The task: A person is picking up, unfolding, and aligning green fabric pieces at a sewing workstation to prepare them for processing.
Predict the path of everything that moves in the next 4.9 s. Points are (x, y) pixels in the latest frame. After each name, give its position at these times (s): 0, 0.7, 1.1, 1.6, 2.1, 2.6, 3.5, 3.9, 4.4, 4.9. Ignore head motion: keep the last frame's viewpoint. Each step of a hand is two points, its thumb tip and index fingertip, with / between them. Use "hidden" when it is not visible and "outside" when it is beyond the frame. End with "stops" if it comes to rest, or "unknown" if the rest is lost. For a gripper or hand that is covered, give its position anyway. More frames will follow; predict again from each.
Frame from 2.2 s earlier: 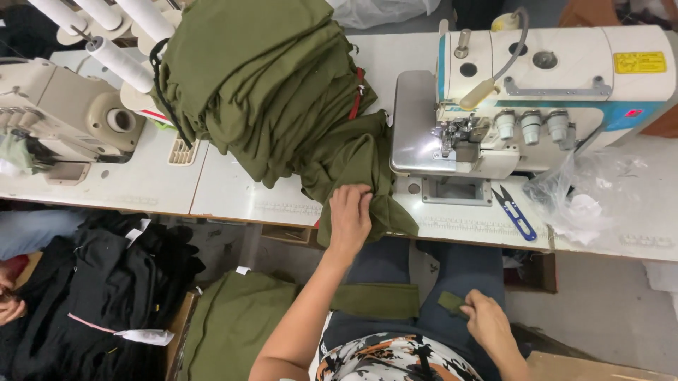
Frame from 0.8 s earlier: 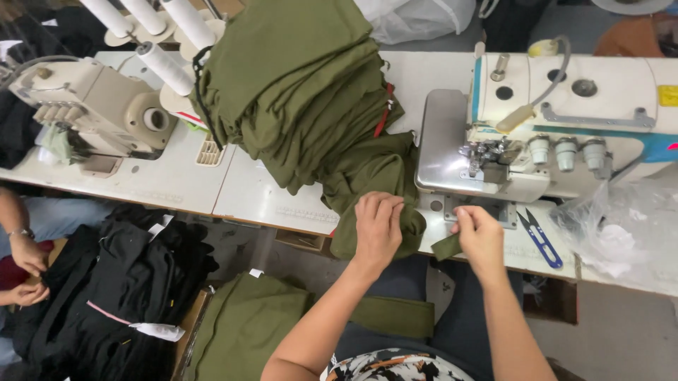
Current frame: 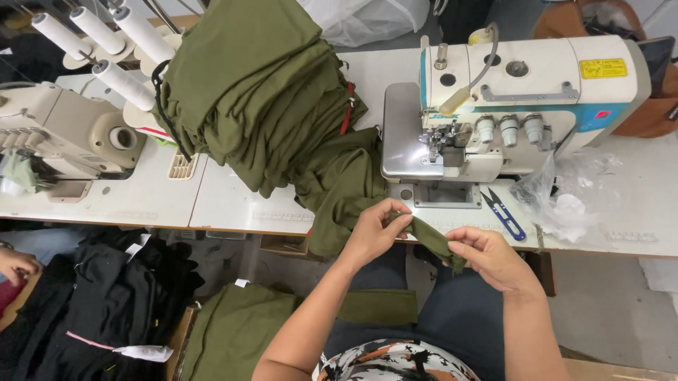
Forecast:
olive green garment: (344, 190) (348, 201) (348, 199) (348, 195) (350, 199) (350, 201) (341, 189) (345, 188) (339, 184) (353, 176)
small green fabric band: (434, 241) (436, 244) (438, 248) (420, 264) (406, 274) (391, 254) (389, 217) (399, 220) (405, 212) (422, 182)
left hand: (410, 219)/(412, 212) (439, 258)/(430, 252) (436, 250)/(431, 247) (415, 263)/(415, 256) (404, 283)/(402, 275) (387, 271)/(379, 249) (368, 208)/(379, 207) (395, 221)/(392, 213) (397, 195)/(399, 192) (414, 170)/(417, 175)
right hand: (444, 244)/(437, 239) (447, 236)/(446, 236) (461, 233)/(458, 235) (423, 254)/(423, 261) (408, 281)/(404, 281) (399, 271)/(394, 260) (394, 213)/(391, 213) (408, 209)/(402, 203) (407, 203)/(410, 197) (432, 177)/(434, 178)

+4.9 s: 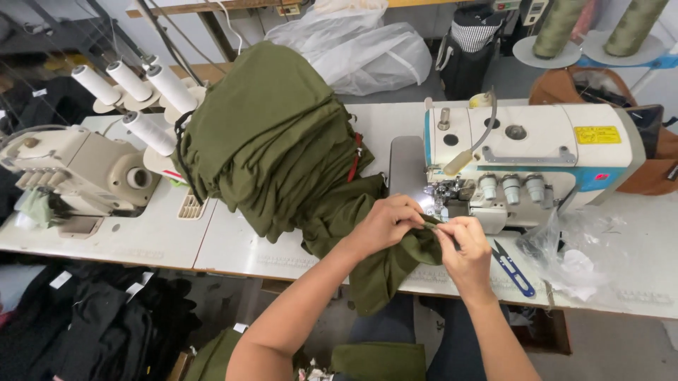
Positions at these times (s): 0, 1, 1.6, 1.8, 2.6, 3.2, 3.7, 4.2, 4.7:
olive green garment: (358, 224) (358, 223) (353, 229) (349, 230) (345, 233) (360, 221) (361, 220) (359, 220) (346, 231)
small green fabric band: (426, 233) (429, 230) (419, 245) (412, 251) (410, 238) (427, 221) (429, 220) (428, 220) (421, 211)
left hand: (418, 220)/(421, 226) (422, 222)/(423, 225) (410, 243)/(411, 247) (403, 253)/(401, 253) (396, 216)/(405, 218) (433, 188)/(424, 172) (432, 185)/(425, 171) (429, 182)/(425, 170) (398, 203)/(398, 200)
right hand: (435, 228)/(437, 229) (436, 230)/(439, 233) (429, 244)/(435, 261) (421, 252)/(425, 253) (422, 244)/(421, 246) (441, 215)/(450, 223) (443, 223)/(447, 224) (445, 218)/(447, 220) (417, 233)/(415, 232)

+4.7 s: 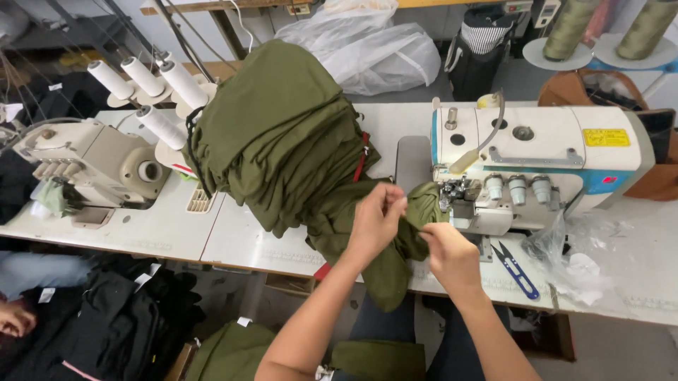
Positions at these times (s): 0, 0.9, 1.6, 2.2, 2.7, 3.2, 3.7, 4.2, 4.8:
olive green garment: (350, 228) (350, 236) (360, 233) (362, 230) (361, 228) (357, 224) (363, 225) (368, 221) (361, 221)
small green fabric band: (426, 210) (426, 216) (430, 201) (438, 221) (453, 227) (428, 212) (433, 220) (444, 233) (435, 218)
left hand: (403, 201)/(403, 198) (378, 208)/(378, 211) (413, 192)/(416, 176) (433, 224)/(430, 209) (404, 229)/(416, 239) (403, 256)/(406, 235) (408, 264)/(415, 254) (424, 270)/(408, 273) (429, 250)/(420, 245)
right hand: (421, 231)/(419, 230) (437, 257)/(428, 242) (445, 218)/(444, 195) (442, 256)/(432, 251) (468, 257)/(459, 249) (445, 216)/(435, 215) (434, 251)/(423, 251) (434, 282)/(438, 287) (428, 247)/(433, 232)

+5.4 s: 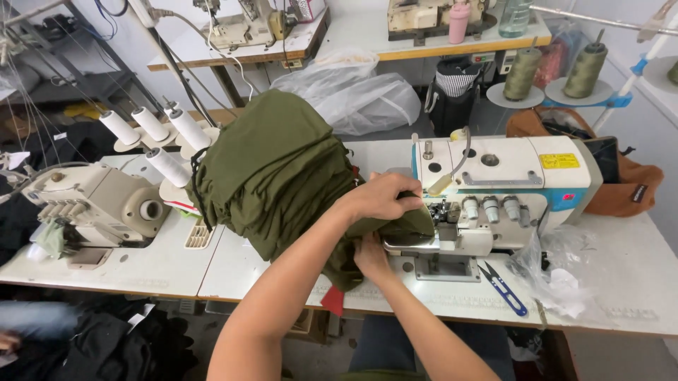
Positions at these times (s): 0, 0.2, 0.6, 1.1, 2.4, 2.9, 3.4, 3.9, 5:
olive green garment: (358, 233) (362, 238) (368, 243) (361, 223) (374, 257) (375, 253) (375, 241) stops
left hand: (424, 196)/(412, 208) (418, 197)/(411, 206) (416, 201)/(410, 212) (426, 266)/(423, 271) (396, 235)/(391, 221) (385, 227)/(394, 220) (379, 204)/(381, 203) (388, 207)/(388, 207) (406, 221)/(403, 214)
right hand: (357, 240)/(363, 229) (375, 261)/(373, 257) (449, 242)/(449, 239) (421, 270)/(419, 272) (418, 266)/(413, 265) (418, 259)/(413, 262) (428, 252)/(423, 234) (428, 246)/(424, 246) (426, 243)/(418, 245)

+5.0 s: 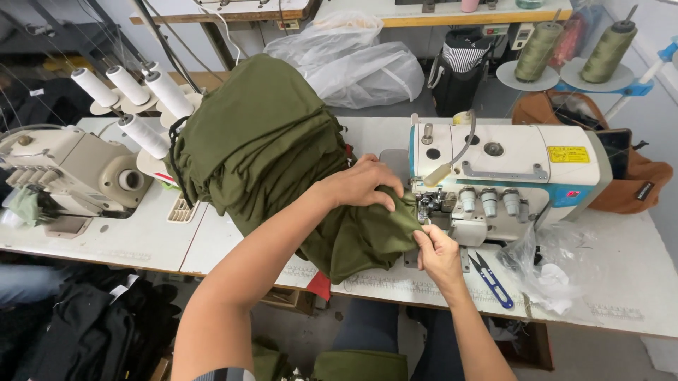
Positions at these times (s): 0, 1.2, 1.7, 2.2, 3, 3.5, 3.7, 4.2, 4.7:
olive green garment: (362, 233) (369, 249) (367, 253) (344, 225) (351, 232) (348, 233) stops
left hand: (399, 211)/(397, 202) (400, 233)/(384, 220) (408, 251)/(401, 233) (420, 244)/(413, 242) (412, 271)/(415, 275) (422, 243)/(423, 243) (420, 242)/(420, 240) (414, 246)/(408, 247) (420, 247)/(421, 240)
right hand: (418, 232)/(410, 235) (409, 250)/(404, 250) (409, 246)/(403, 244) (424, 242)/(425, 227) (426, 247)/(426, 241) (431, 247)/(423, 240) (420, 252)/(415, 241) (428, 238)/(418, 234) (427, 242)/(425, 242)

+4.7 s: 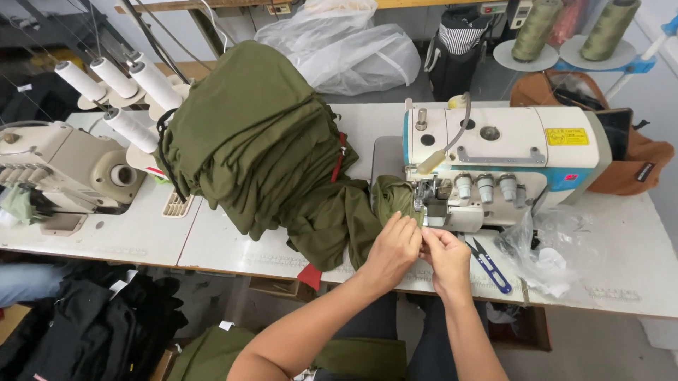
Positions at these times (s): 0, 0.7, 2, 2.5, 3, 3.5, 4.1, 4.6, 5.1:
olive green garment: (341, 220) (346, 219) (333, 222) (360, 239) (342, 262) (350, 223) (355, 223) (349, 222) (342, 219)
blue thread snips: (490, 267) (488, 262) (465, 254) (484, 270) stops
left hand: (417, 235)/(418, 227) (401, 229)/(416, 228) (374, 246)/(377, 239) (314, 228)/(311, 248) (328, 148)/(306, 115) (347, 247)/(354, 241) (350, 340)/(343, 315) (360, 288)/(367, 278) (352, 282)/(356, 281)
right hand: (424, 229)/(421, 229) (479, 276)/(485, 268) (462, 258)/(468, 244) (351, 280)/(367, 263) (356, 209)/(366, 200) (376, 275)/(382, 269) (372, 312)/(366, 317) (377, 307)/(381, 317) (359, 280)/(360, 270)

